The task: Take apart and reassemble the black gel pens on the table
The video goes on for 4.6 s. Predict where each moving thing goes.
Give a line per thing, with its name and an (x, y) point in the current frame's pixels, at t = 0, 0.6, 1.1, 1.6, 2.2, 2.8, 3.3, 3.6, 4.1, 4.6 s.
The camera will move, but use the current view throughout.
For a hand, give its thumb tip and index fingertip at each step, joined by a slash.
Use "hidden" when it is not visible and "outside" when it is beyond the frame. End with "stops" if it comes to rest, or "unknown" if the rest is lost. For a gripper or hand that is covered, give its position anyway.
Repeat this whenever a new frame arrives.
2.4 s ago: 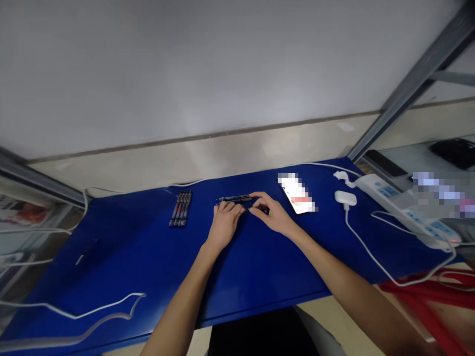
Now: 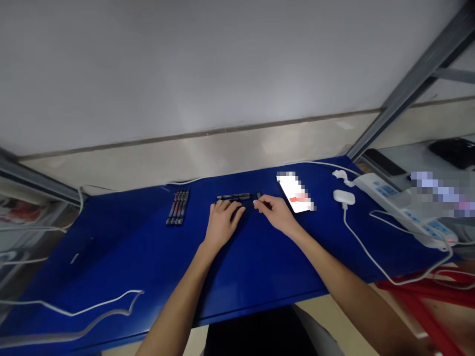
black pen grip section: (258, 195) (258, 195) (258, 195) (258, 195) (258, 195) (258, 195) (258, 195) (258, 195) (257, 196) (246, 206)
left hand: (243, 209)/(242, 208) (236, 203)/(235, 213) (234, 202)/(234, 212) (232, 201)/(233, 211) (232, 201)/(233, 212) (232, 201)/(233, 212) (242, 208)/(239, 214) (238, 206)/(237, 210) (235, 204)/(233, 209) (244, 209)/(240, 210)
right hand: (255, 201)/(257, 210) (256, 201)/(256, 205) (257, 201)/(257, 203) (259, 200)/(258, 203) (259, 198)/(260, 208) (259, 198)/(259, 207) (251, 208)/(251, 216) (262, 197)/(265, 193) (266, 194)/(260, 192) (257, 205)/(250, 203)

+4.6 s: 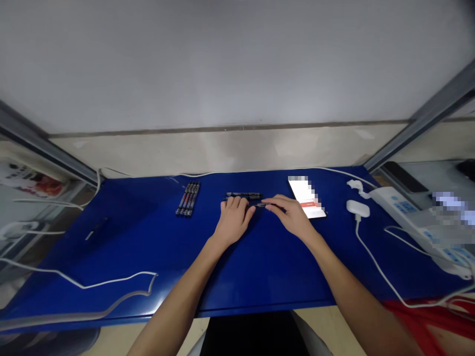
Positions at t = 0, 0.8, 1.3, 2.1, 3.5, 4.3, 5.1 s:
black gel pen: (252, 205) (258, 209) (263, 211) (263, 209) (279, 208) stops
left hand: (254, 208)/(250, 209) (257, 210)/(257, 209) (262, 214)/(261, 212) (258, 212)/(262, 209) (254, 201)/(274, 214) (251, 198)/(273, 214) (250, 198)/(272, 214)
right hand: (268, 205)/(261, 202) (262, 209)/(263, 214) (264, 206)/(269, 220) (274, 201)/(262, 213) (300, 190)/(297, 205) stops

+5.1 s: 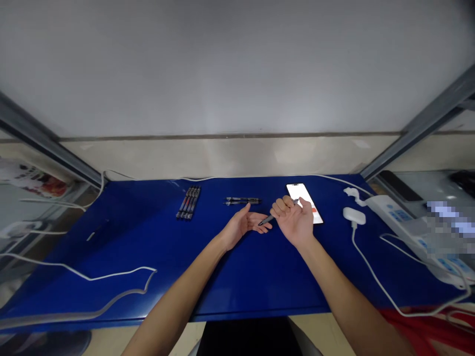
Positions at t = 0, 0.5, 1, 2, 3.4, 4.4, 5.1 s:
black gel pen: (278, 213) (277, 213) (277, 214) (278, 213) (278, 212) (273, 208) (244, 211)
left hand: (249, 203)/(270, 219) (249, 204)/(270, 220) (250, 204)/(271, 220) (249, 204)/(270, 219) (251, 205)/(270, 219) (260, 213)/(263, 212) (239, 198)/(247, 198)
right hand: (297, 197)/(296, 209) (296, 197)/(296, 209) (296, 197)/(296, 209) (296, 196)/(295, 208) (296, 196)/(296, 208) (292, 193)/(279, 199) (250, 222)/(250, 226)

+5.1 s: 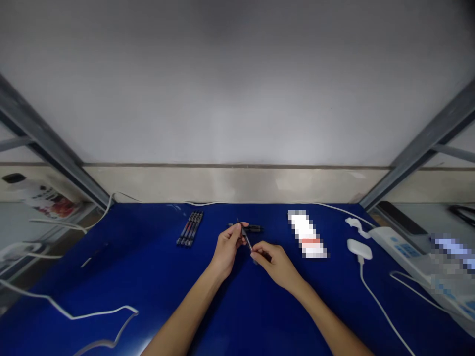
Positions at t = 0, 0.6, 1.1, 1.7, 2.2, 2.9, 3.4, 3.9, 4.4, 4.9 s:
black gel pen: (246, 239) (218, 220) (205, 224) (208, 223) (207, 223) (204, 224) stops
left hand: (241, 225)/(248, 226) (226, 221)/(224, 217) (207, 222)/(203, 224) (205, 224)/(203, 224) (204, 223)/(201, 224) stops

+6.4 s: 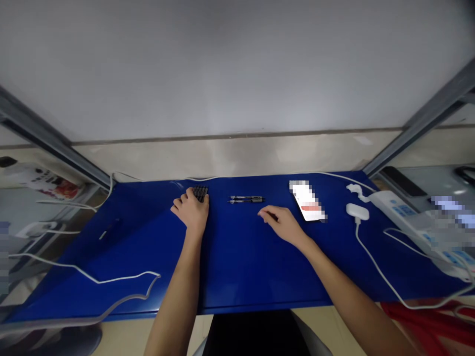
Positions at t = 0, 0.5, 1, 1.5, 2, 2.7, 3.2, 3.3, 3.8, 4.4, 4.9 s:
black gel pen: (247, 201) (247, 201) (248, 200) (249, 202) (249, 201) (247, 199) (259, 213) (260, 213) (259, 211) stops
left hand: (205, 195)/(192, 191) (208, 195)/(193, 190) (244, 203)/(245, 196) (247, 207)/(250, 202) (244, 206)/(249, 202) (243, 202)/(244, 199) (261, 217)/(262, 211) (261, 217)/(262, 211) (260, 212)/(260, 212) stops
right hand: (263, 212)/(260, 217) (329, 185)/(309, 194) (335, 184)/(313, 188) (329, 184)/(309, 189) (335, 184)/(312, 192) (336, 186)/(315, 197) (267, 214)/(262, 220) (267, 216)/(262, 221) (266, 214)/(259, 215) (264, 213)/(264, 208) (264, 215)/(266, 196)

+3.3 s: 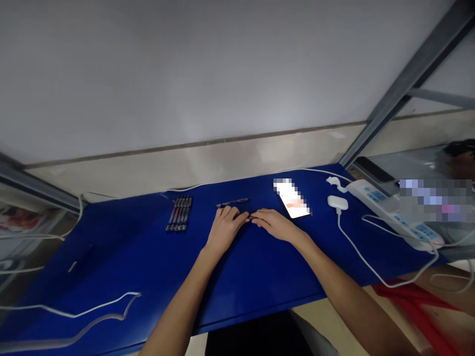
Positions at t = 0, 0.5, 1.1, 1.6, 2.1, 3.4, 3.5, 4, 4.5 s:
black gel pen: (246, 217) (244, 216) (244, 216) (243, 214) (244, 212) (229, 215) (231, 215) (231, 211) (232, 209)
black pen grip section: hidden hidden (257, 215) (256, 214) (259, 210) (256, 199) stops
left hand: (247, 221)/(248, 214) (246, 216)/(246, 215) (244, 215)/(244, 219) (244, 214)/(244, 217) (245, 214)/(244, 215) (241, 211)/(236, 217) (243, 212)/(236, 218) (233, 207)/(233, 217) (232, 206)/(231, 219)
right hand: (252, 219)/(249, 225) (251, 218)/(246, 219) (249, 216)/(250, 212) (250, 218)/(249, 199) (251, 214)/(248, 199) (255, 205)/(254, 217) (253, 208)/(254, 218) (257, 204)/(258, 217) (256, 207)/(257, 212)

